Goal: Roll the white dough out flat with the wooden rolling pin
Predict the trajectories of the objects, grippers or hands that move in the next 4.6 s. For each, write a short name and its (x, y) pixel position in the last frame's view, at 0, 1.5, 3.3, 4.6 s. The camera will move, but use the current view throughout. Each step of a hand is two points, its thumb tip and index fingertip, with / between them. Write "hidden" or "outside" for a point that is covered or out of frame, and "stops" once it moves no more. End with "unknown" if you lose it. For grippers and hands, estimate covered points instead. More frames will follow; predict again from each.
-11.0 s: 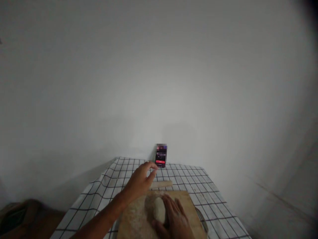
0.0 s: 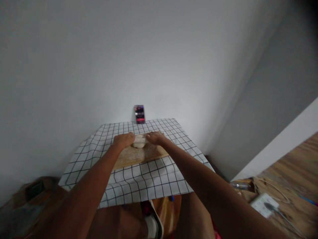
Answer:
right hand: (147, 135)/(145, 136) (147, 135)/(148, 138) (150, 137)/(151, 141) (149, 133)/(150, 136)

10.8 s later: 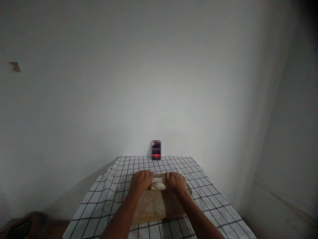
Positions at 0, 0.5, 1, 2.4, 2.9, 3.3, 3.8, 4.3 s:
wooden rolling pin: (158, 180) (158, 180) (159, 187) (160, 179) (160, 178) (160, 177) (160, 179) (159, 186)
left hand: (148, 175)/(150, 176) (149, 175)/(149, 177) (149, 181)/(150, 184) (151, 173)/(150, 175) (151, 171)/(151, 173) (152, 171)/(151, 173) (151, 174)/(149, 176) (149, 183)/(152, 182)
right hand: (168, 177)/(169, 179) (169, 178)/(168, 180) (170, 182)/(168, 187) (169, 177)/(169, 179) (169, 174)/(169, 178) unknown

